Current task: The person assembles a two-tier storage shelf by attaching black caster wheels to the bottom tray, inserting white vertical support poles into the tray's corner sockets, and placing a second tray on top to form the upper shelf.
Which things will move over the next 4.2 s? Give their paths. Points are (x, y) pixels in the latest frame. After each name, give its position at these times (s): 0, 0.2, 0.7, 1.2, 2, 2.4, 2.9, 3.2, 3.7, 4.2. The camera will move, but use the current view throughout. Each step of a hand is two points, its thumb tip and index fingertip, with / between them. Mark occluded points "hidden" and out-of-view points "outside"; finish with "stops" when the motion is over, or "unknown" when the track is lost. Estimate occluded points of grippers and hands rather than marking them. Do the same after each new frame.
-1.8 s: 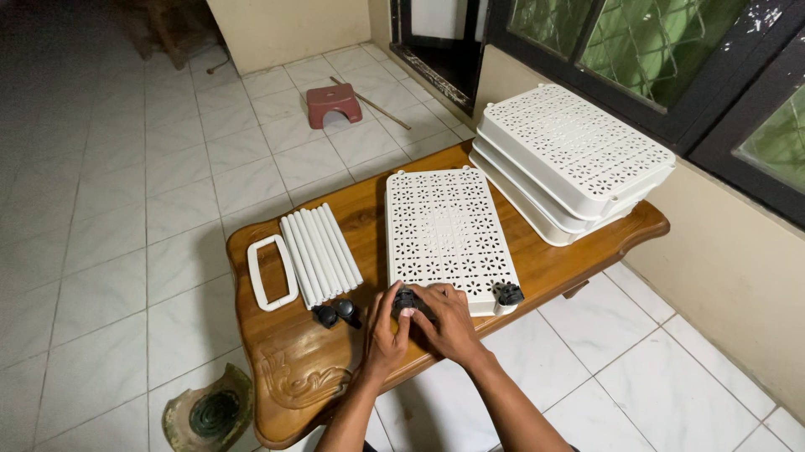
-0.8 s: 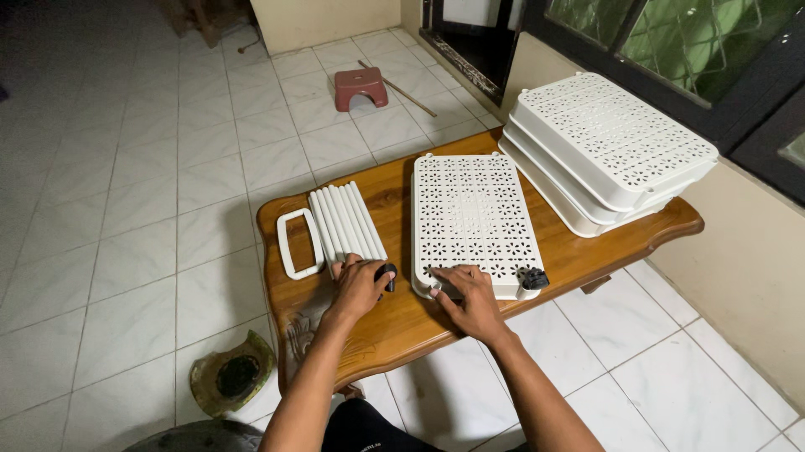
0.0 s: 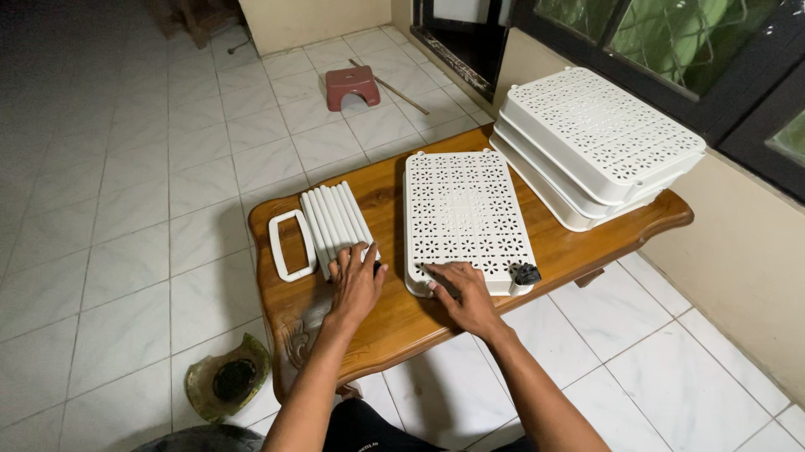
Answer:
left hand: (385, 267)/(375, 245) (420, 265)/(415, 243) (507, 287)/(506, 267) (520, 291)/(519, 267) (519, 287)/(517, 268) (514, 279)/(512, 263) (518, 290)/(519, 271) (516, 291)/(518, 272) (518, 291)/(517, 271) (520, 281)/(519, 265)
right hand: (431, 287)/(427, 266) (461, 286)/(460, 265) (525, 292)/(533, 260) (529, 290)/(529, 263) (529, 290)/(534, 264) (527, 293)/(529, 273) (530, 294)/(530, 266) (527, 295)/(529, 267) (529, 295)/(529, 268) (532, 287)/(530, 261)

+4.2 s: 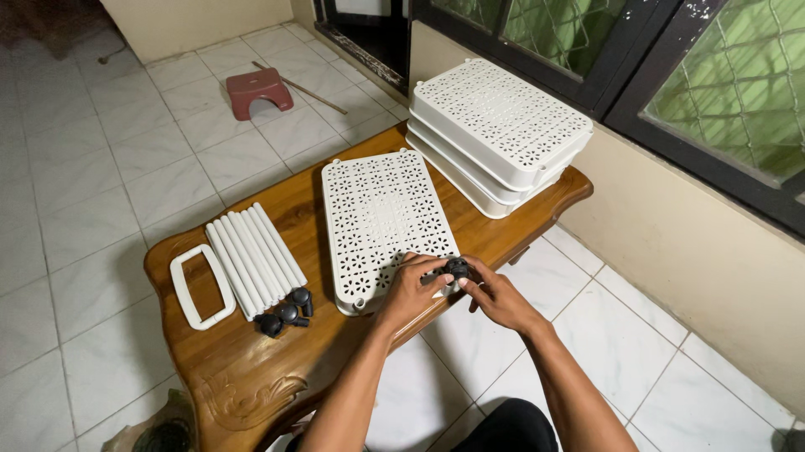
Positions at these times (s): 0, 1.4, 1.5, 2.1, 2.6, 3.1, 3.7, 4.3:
white perforated tray: (386, 222) (386, 222) (386, 222) (386, 222) (391, 225) (394, 220) (430, 167) (513, 93)
black caster wheel: (455, 269) (289, 337) (286, 338) stops
left hand: (450, 280)/(447, 264) (289, 349)/(286, 334) (283, 355)/(282, 340) (326, 315)/(309, 295) (363, 273)/(341, 259) (363, 261)/(348, 256) (413, 248)/(385, 235) (515, 151)/(491, 148)
right hand: (461, 283)/(457, 258) (318, 344)/(301, 322) (315, 348)/(299, 327) (387, 298)/(389, 282) (444, 273)/(461, 271) (463, 251)/(481, 250) (459, 245)/(481, 231) (561, 143)/(563, 152)

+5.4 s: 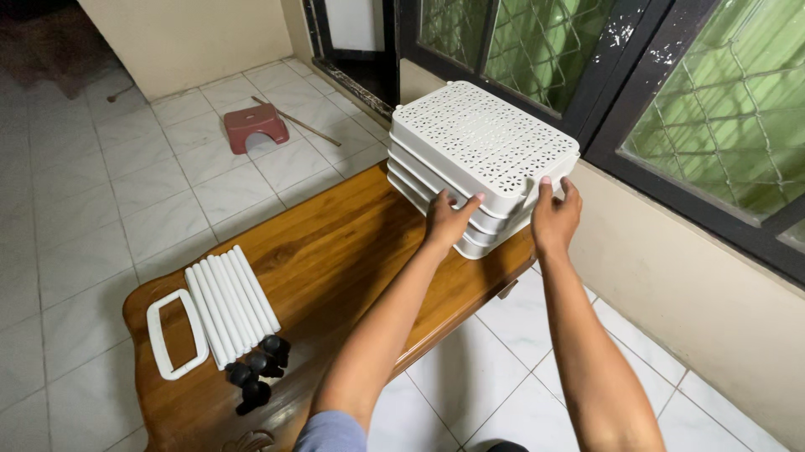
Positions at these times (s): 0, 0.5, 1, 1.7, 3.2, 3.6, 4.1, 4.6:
black caster wheel: (273, 347) (273, 347) (271, 343) (325, 336) (279, 336) (273, 347) (263, 355) (260, 358)
black caster wheel: (254, 395) (270, 371) (261, 384) (305, 363) (247, 366) (249, 369) (245, 385) (246, 391)
black caster wheel: (239, 374) (239, 374) (239, 374) (239, 374) (239, 374) (247, 364) (234, 377) (216, 379)
black caster wheel: (262, 364) (262, 364) (262, 364) (262, 364) (262, 364) (266, 364) (256, 377) (255, 386)
left hand: (483, 196)/(445, 188) (287, 358)/(273, 339) (274, 389)/(255, 372) (309, 369)/(302, 345) (258, 370)/(243, 350) (260, 371)/(243, 347) (259, 386)/(243, 362) (262, 391)/(249, 362)
right hand: (543, 178)/(562, 177) (346, 320)/(348, 301) (291, 359)/(268, 336) (332, 338)/(328, 313) (303, 343)/(298, 313) (282, 365)/(280, 331) (273, 387)/(269, 350) (276, 391)/(270, 354)

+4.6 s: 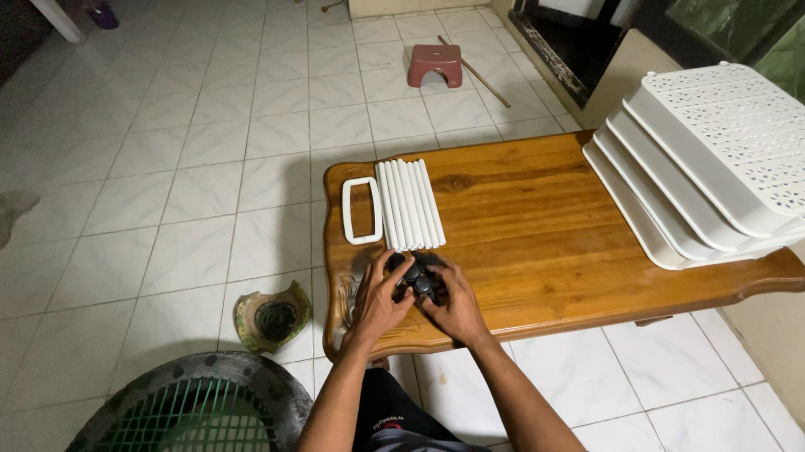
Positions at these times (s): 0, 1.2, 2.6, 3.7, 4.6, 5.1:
white perforated tray: (742, 139) (742, 139) (766, 138) (751, 136) (741, 127) (625, 170)
black caster wheel: (400, 288) hidden hidden hidden hidden (381, 278)
black caster wheel: (398, 264) (424, 264) hidden hidden hidden hidden
left hand: (410, 294)/(409, 265) (416, 294)/(401, 251) (748, 192)/(708, 203) (715, 188)/(706, 197) (645, 138)/(631, 141) (504, 164)/(472, 146)
right hand: (425, 299)/(431, 267) (431, 296)/(437, 263) (754, 224)/(774, 205) (728, 239)/(793, 195) (772, 200)/(785, 176) (760, 228)/(764, 203)

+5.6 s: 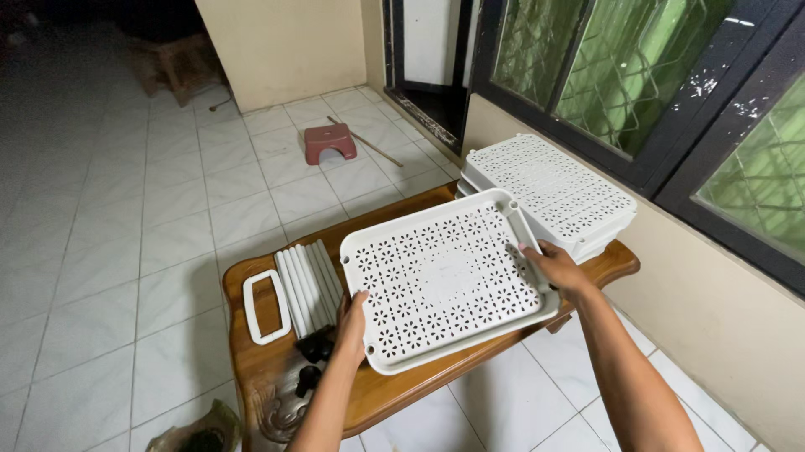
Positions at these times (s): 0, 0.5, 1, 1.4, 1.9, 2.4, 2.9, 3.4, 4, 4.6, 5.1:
white perforated tray: (444, 277) (437, 288) (436, 296) (433, 296) (432, 296) (433, 299) (435, 300) (432, 297) (454, 240) (436, 293) (417, 284)
left hand: (365, 294)/(362, 288) (364, 304)/(367, 302) (365, 316)/(362, 313) (364, 320)/(358, 314) (365, 319)/(359, 312) (366, 318)/(361, 310) (403, 376)/(392, 349) (403, 383)/(385, 338) (394, 353)/(353, 309) (380, 301)/(382, 293) (371, 291)/(357, 294)
right hand: (522, 249)/(532, 249) (524, 273)/(518, 259) (519, 284)/(515, 266) (515, 281)/(511, 263) (505, 274)/(511, 260) (504, 276)/(509, 260) (446, 361)/(448, 343) (439, 362)/(452, 339) (511, 237)/(515, 241) (499, 254)/(491, 257) (483, 294)/(482, 289)

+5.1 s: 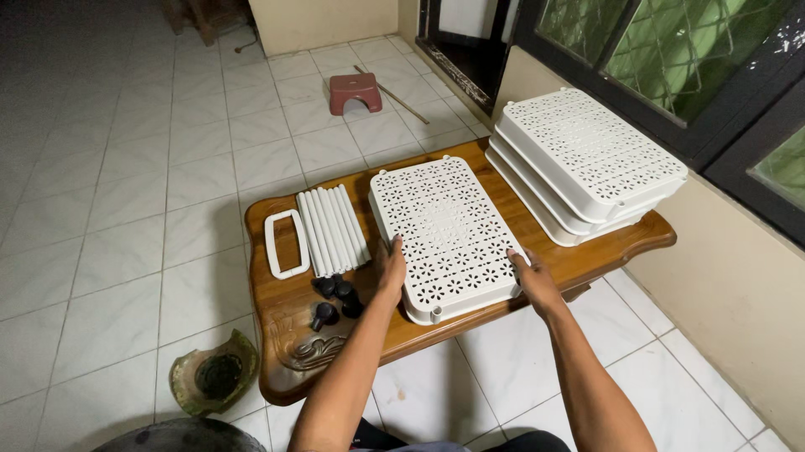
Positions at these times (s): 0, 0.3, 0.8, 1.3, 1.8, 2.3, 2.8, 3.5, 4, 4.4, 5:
black caster wheel: (324, 314) (324, 314) (324, 314) (324, 314) (324, 314) (328, 319) (324, 308) (434, 307) (451, 296) (443, 297) (443, 299)
left hand: (397, 238)/(382, 239) (400, 241)/(384, 239) (403, 244)/(384, 238) (404, 259)/(387, 247) (377, 320)/(368, 309) (339, 313)/(332, 301) (326, 317)/(316, 298) (420, 325)/(417, 304) (440, 317)/(436, 300) stops
right hand: (511, 251)/(509, 247) (507, 250)/(503, 248) (506, 249)/(506, 248) (534, 262)/(540, 256) (492, 313)/(513, 290) (491, 315)/(512, 295) (373, 367)/(378, 346) (427, 320)/(432, 292) (457, 307)/(454, 286) stops

